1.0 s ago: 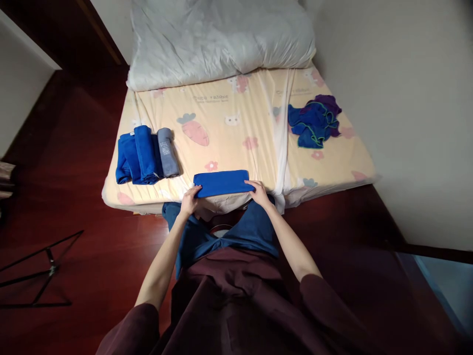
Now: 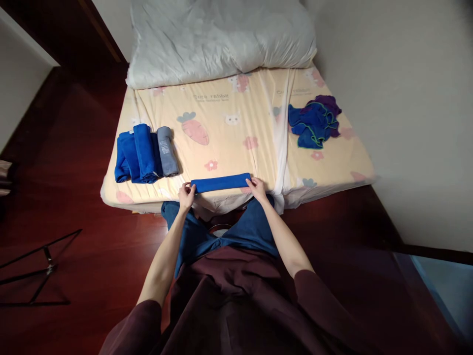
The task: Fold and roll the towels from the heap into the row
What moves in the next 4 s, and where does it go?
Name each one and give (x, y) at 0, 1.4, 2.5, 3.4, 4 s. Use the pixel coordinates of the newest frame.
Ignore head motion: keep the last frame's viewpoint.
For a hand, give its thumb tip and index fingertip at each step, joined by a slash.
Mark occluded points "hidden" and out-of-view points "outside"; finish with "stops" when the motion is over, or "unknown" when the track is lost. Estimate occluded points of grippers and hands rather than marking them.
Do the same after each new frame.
plain blue towel: (221, 182) (221, 182) (233, 179) (209, 153) (196, 150)
left hand: (195, 185)/(192, 183) (202, 194)/(194, 181) (205, 186)/(206, 183) (190, 179)/(190, 172) (182, 173)/(180, 168)
right hand: (247, 179)/(247, 180) (242, 187)/(244, 175) (241, 175)/(244, 181) (178, 154)/(183, 146) (161, 144)/(158, 133)

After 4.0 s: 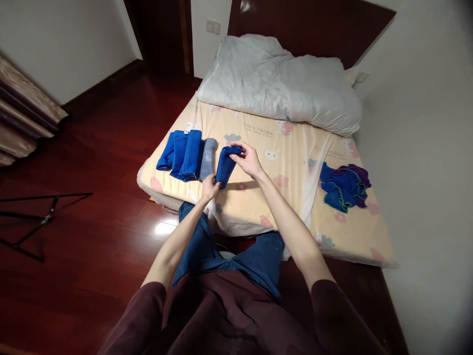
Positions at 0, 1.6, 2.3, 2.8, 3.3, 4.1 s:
plain blue towel: (226, 164) (206, 154) (206, 154) (206, 154) (208, 161) (201, 169)
left hand: (219, 182)/(218, 177) (209, 211)/(211, 204) (242, 242)/(246, 244) (242, 177)/(247, 180) (231, 160)/(233, 165) (211, 159)/(217, 160)
right hand: (229, 155)/(229, 146) (231, 162)/(240, 151) (269, 249)/(264, 249) (270, 247)/(265, 245) (234, 182)/(239, 181) (218, 170)/(218, 171)

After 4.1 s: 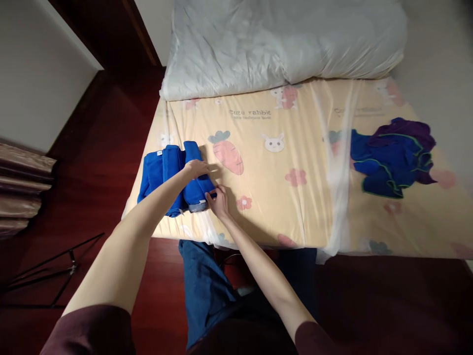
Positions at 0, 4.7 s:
plain blue towel: (198, 180) (182, 179)
blue towel with green trim: (387, 159) (442, 169)
right hand: (209, 195)/(210, 194) (370, 160)/(360, 159)

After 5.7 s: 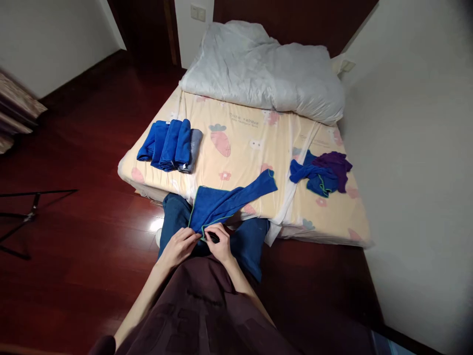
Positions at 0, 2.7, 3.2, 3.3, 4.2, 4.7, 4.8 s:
blue towel with green trim: (225, 202) (246, 173) (260, 156) (258, 160) (281, 127) (245, 169) (241, 176)
right hand: (205, 234)/(202, 234) (352, 176)/(348, 177) (371, 188)/(366, 188) (370, 194)/(365, 193) (418, 150)/(412, 148) (303, 205)/(299, 205) (292, 213)/(289, 213)

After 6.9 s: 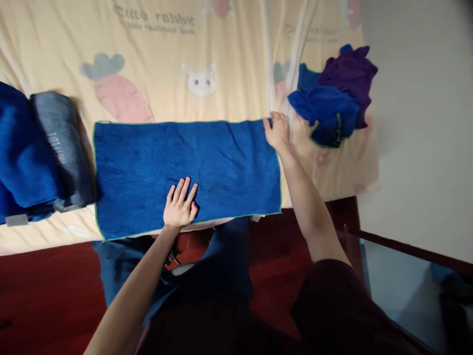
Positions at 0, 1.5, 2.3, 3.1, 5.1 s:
left hand: (195, 204)/(198, 184) (197, 205)/(199, 185) (199, 205)/(199, 185) (199, 206)/(199, 185) (208, 197)/(210, 179)

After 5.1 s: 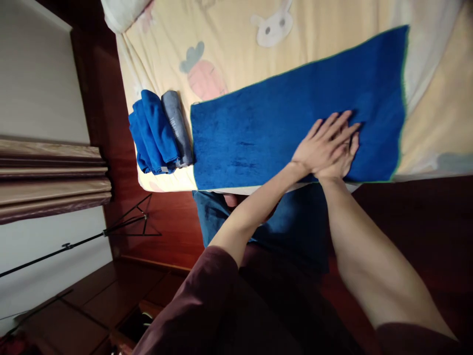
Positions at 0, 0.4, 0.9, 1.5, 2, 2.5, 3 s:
left hand: (277, 154)/(280, 134) (263, 111)/(260, 94) (205, 109)/(198, 97) (209, 165)/(200, 153) (206, 219)/(205, 208) (211, 208)/(206, 199) (210, 208)/(205, 199)
right hand: (327, 143)/(327, 124) (314, 147)/(323, 125) (314, 146)/(323, 124) (313, 144)/(320, 124) (287, 207)/(286, 197) (268, 202)/(266, 191) (263, 199)/(264, 187)

